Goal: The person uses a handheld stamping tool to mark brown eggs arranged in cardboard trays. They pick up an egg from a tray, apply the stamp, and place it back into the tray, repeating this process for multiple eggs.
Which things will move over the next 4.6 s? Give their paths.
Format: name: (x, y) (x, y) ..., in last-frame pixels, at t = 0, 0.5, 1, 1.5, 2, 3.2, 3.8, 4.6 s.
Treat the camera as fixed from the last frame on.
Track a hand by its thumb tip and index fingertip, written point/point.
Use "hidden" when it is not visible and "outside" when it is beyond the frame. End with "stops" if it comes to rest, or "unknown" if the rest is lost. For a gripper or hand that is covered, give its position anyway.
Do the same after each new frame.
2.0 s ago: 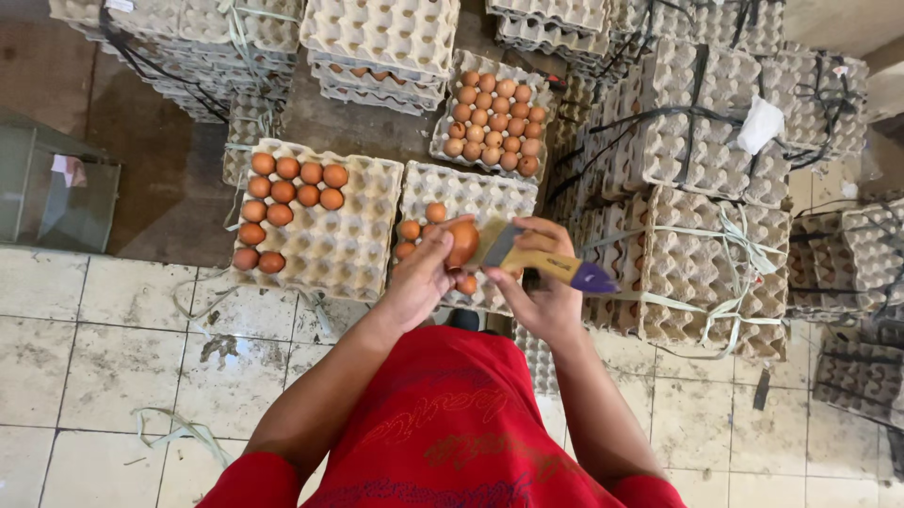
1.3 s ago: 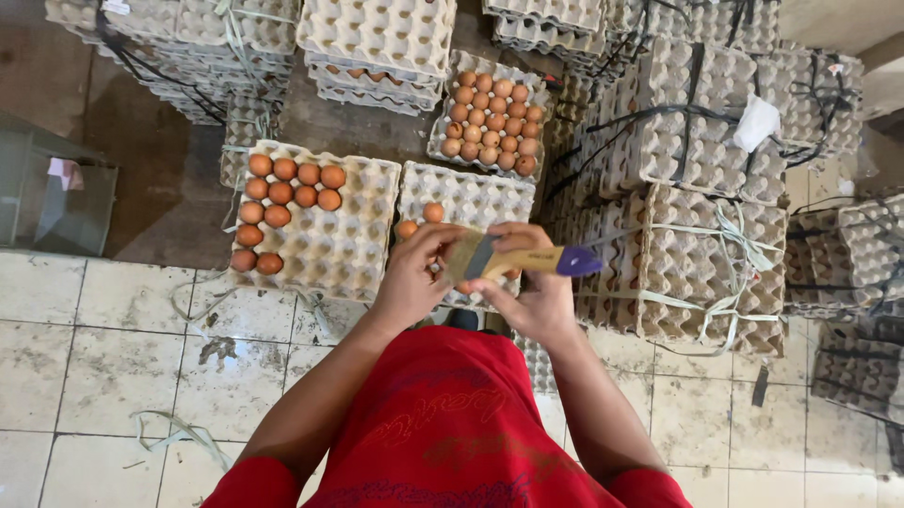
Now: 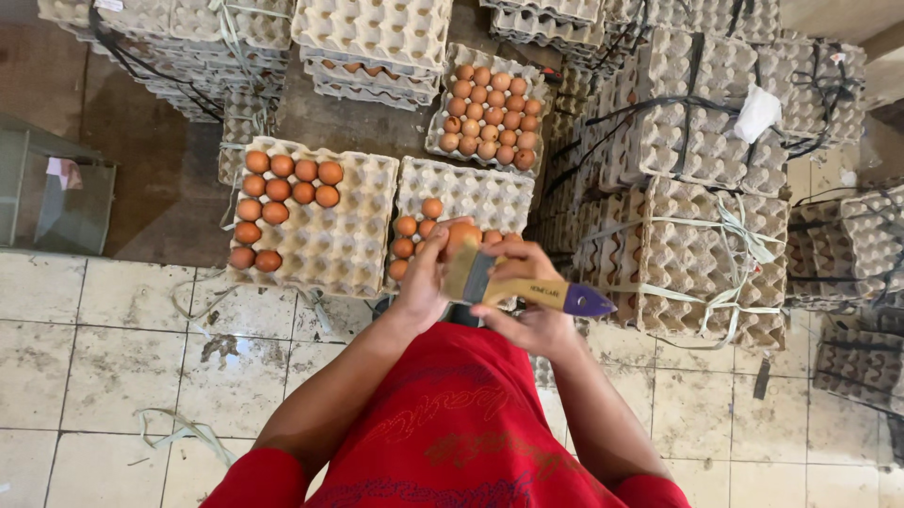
wooden brush with purple handle tip: (523, 288) (556, 233) (515, 262) (480, 271) (502, 285) (474, 266) (475, 269) (507, 270)
brown egg: (462, 238) (468, 260) (497, 269) (483, 278) stops
left hand: (449, 224)/(462, 210) (480, 282)/(468, 238) (463, 290)/(455, 249) (388, 287)/(380, 266) (288, 261)/(258, 253) (434, 259)/(443, 253) (446, 249)/(452, 257) (444, 244)/(458, 238)
right hand: (471, 307)/(490, 300) (527, 261)/(526, 243) (488, 285)/(506, 264) (481, 296)/(492, 270) (485, 302)/(507, 282) (433, 286)/(461, 241) (433, 297)/(451, 272) (462, 285)/(482, 291)

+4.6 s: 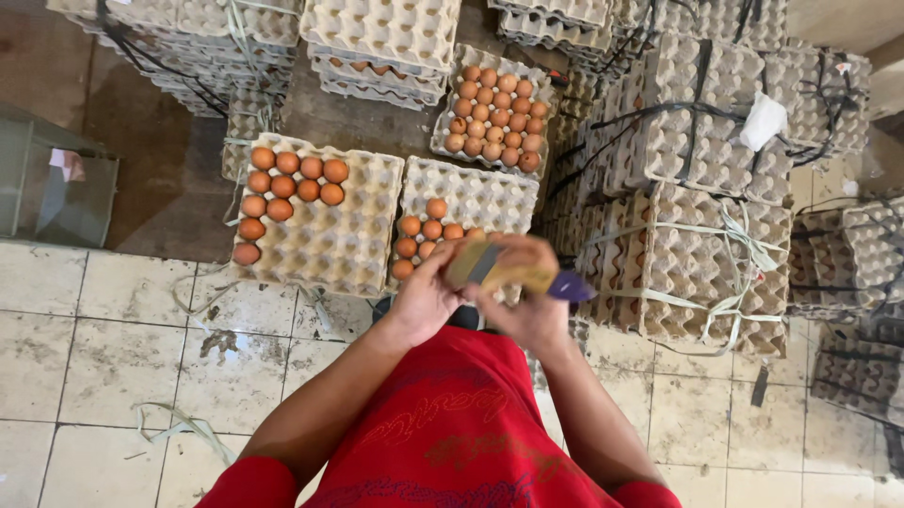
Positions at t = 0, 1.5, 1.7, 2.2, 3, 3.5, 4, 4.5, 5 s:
wooden brush with purple handle tip: (514, 274) (529, 255) (547, 243) (540, 251) (496, 293) (509, 281) (506, 273) (495, 285) (493, 295)
left hand: (451, 246)/(465, 240) (468, 270)/(476, 229) (476, 273)/(473, 234) (450, 250)/(464, 231) (451, 245)/(462, 238) (448, 241)/(466, 243) (445, 243)/(455, 245) (441, 245)/(450, 254) (445, 241)/(459, 252)
right hand: (469, 287)/(489, 294) (470, 274)/(509, 250) (485, 249)/(520, 237) (477, 267)/(516, 245) (454, 310)/(473, 311) (464, 294)/(484, 301) (465, 284)/(480, 283) (448, 300)/(463, 298) (454, 318)/(469, 309)

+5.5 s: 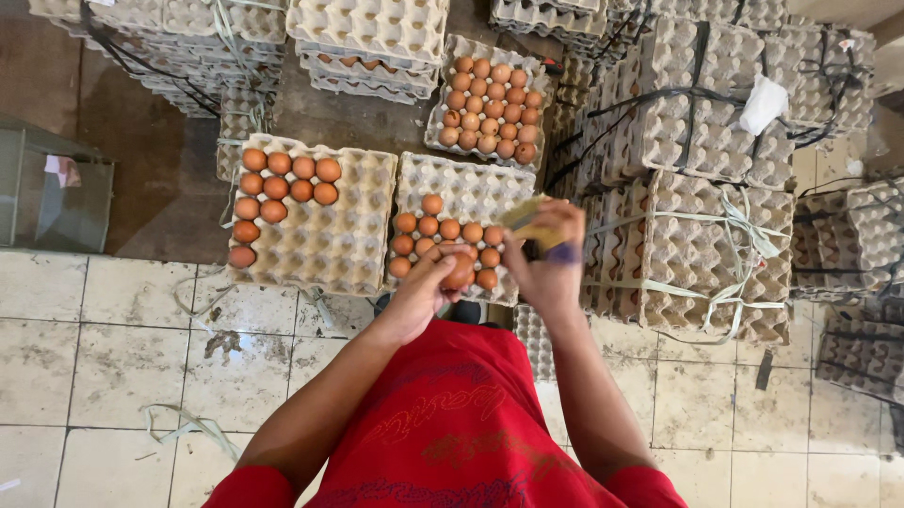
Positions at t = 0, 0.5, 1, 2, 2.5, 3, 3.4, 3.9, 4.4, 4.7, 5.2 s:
wooden brush with purple handle tip: (540, 233) (502, 278) (523, 267) (534, 291) (540, 300) (539, 262) (528, 250) (515, 245) (509, 291) (498, 288) (503, 272)
brown egg: (456, 270) (481, 277) (516, 277) (507, 282) stops
brown egg: (325, 193) (325, 193) (325, 193) (325, 193) (319, 190) (396, 224) (446, 252) hidden hidden hidden hidden
left hand: (453, 257)/(466, 244) (487, 296)/(477, 265) (454, 292)/(443, 268) (331, 200)/(334, 190) (323, 198)/(322, 188) (416, 236)/(398, 202) (459, 263)/(453, 228) (453, 266)/(464, 241) (450, 253)/(461, 238) (453, 242)/(466, 241) (445, 239)/(457, 243)
right hand: (508, 229)/(517, 236) (476, 289)/(480, 265) (506, 291)/(527, 274) (514, 307)/(531, 302) (522, 314)/(534, 310) (504, 279)/(531, 262) (473, 258)/(497, 256) (461, 260)/(499, 239) (446, 316)/(468, 318) (451, 327)/(470, 323) (458, 290)/(481, 296)

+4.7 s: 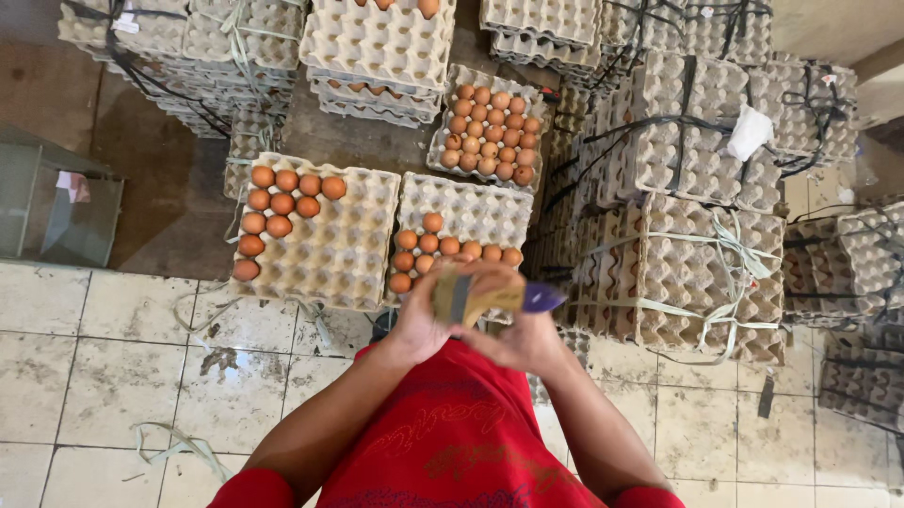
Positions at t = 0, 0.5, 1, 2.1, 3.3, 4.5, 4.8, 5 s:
wooden brush with purple handle tip: (494, 298) (500, 282) (506, 279) (509, 292) (531, 237) (529, 278) (533, 298) (535, 297)
brown egg: hidden hidden (446, 269) hidden (460, 268) (410, 217) stops
left hand: (452, 255)/(465, 255) (445, 253)/(457, 256) (438, 248)/(454, 240) (439, 248)/(457, 240) (477, 289)/(468, 249) (420, 231)/(416, 206) (416, 228)/(420, 211) (414, 227)/(419, 213)
right hand: (449, 334)/(468, 331) (457, 299)/(478, 306) (460, 288)/(482, 299) (470, 280)/(496, 284) (497, 240)/(522, 244) (504, 290)/(527, 268) (508, 312)/(531, 292) (511, 310)/(536, 290)

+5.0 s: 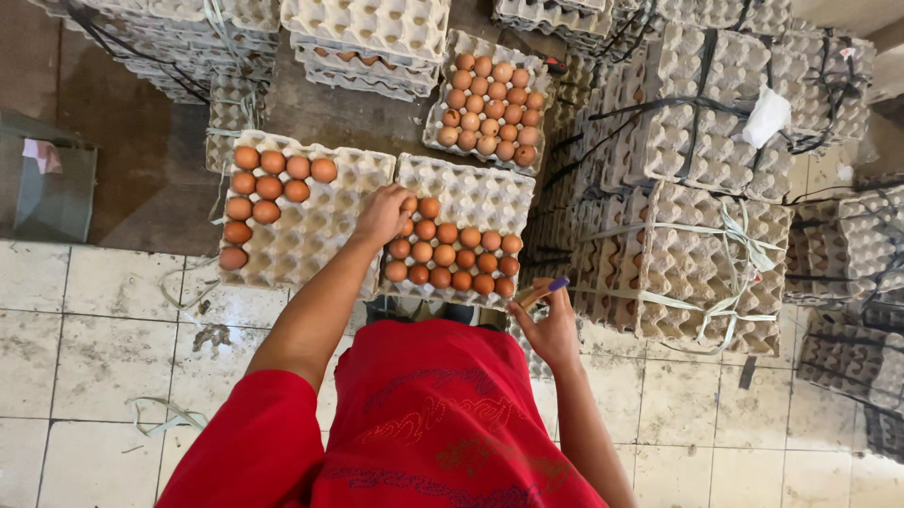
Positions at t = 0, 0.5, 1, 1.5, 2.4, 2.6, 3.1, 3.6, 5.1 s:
wooden brush with purple handle tip: (537, 294) (528, 289) (529, 291) (507, 282) (550, 275) (522, 281) (518, 296) (509, 283) (503, 313)
brown egg: (323, 169) (323, 169) (322, 165) (404, 196) (469, 276) (466, 279) (458, 287) (452, 294) hidden
left hand: (410, 212)/(415, 197) (354, 185)/(360, 162) (322, 182)/(319, 154) (411, 205)/(403, 167) (480, 291)/(484, 250) (484, 299)/(483, 255) (451, 252)/(469, 238) (453, 259)/(465, 261) (451, 251)/(470, 259)
right hand: (511, 306)/(537, 286) (502, 305)/(525, 283) (503, 307)/(526, 285) (484, 301)/(506, 271) (492, 281)/(516, 285) (474, 298)/(500, 305) (465, 310)/(497, 301) (462, 303)/(492, 277) (455, 335)/(480, 335)

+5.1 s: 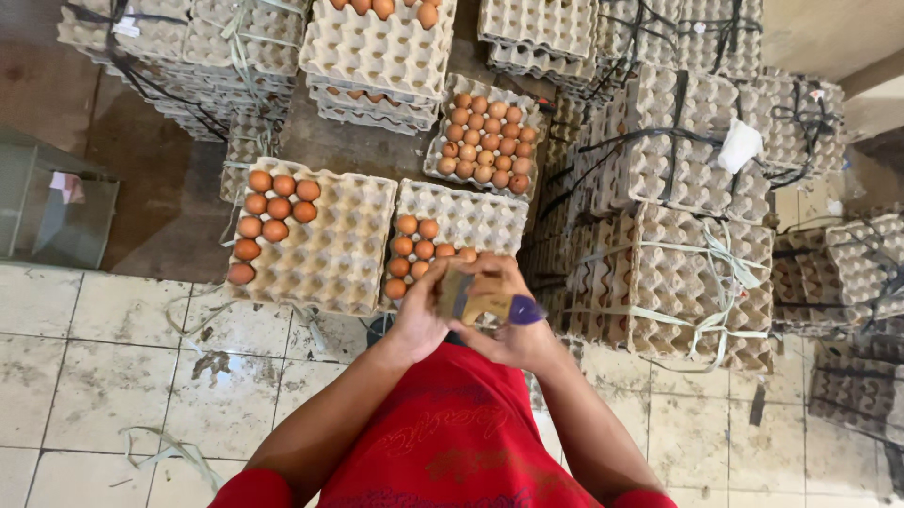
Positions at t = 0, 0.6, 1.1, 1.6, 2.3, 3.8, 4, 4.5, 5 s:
wooden brush with purple handle tip: (489, 301) (485, 298) (531, 269) (522, 258) (549, 309) (503, 294) (503, 286) (536, 267) (537, 238)
brown egg: hidden hidden (450, 284) (453, 285) (451, 226) (442, 228) stops
brown egg: (304, 212) (304, 212) (304, 212) (304, 212) (304, 212) (300, 206) (351, 203) (429, 241) (439, 260)
left hand: (444, 256)/(462, 263) (439, 252)/(462, 267) (467, 308)/(459, 255) (472, 302)/(465, 259) (447, 242)/(450, 223) (316, 206)/(283, 193) (359, 203)/(342, 193) (445, 261)/(441, 220) (456, 278)/(451, 240)
right hand: (444, 321)/(467, 322) (460, 299)/(480, 304) (470, 291)/(504, 270) (482, 269)/(506, 267) (519, 321)/(548, 305) (481, 314)/(502, 286) (475, 308)/(501, 277) (474, 288)/(517, 259) (494, 238)/(517, 247)

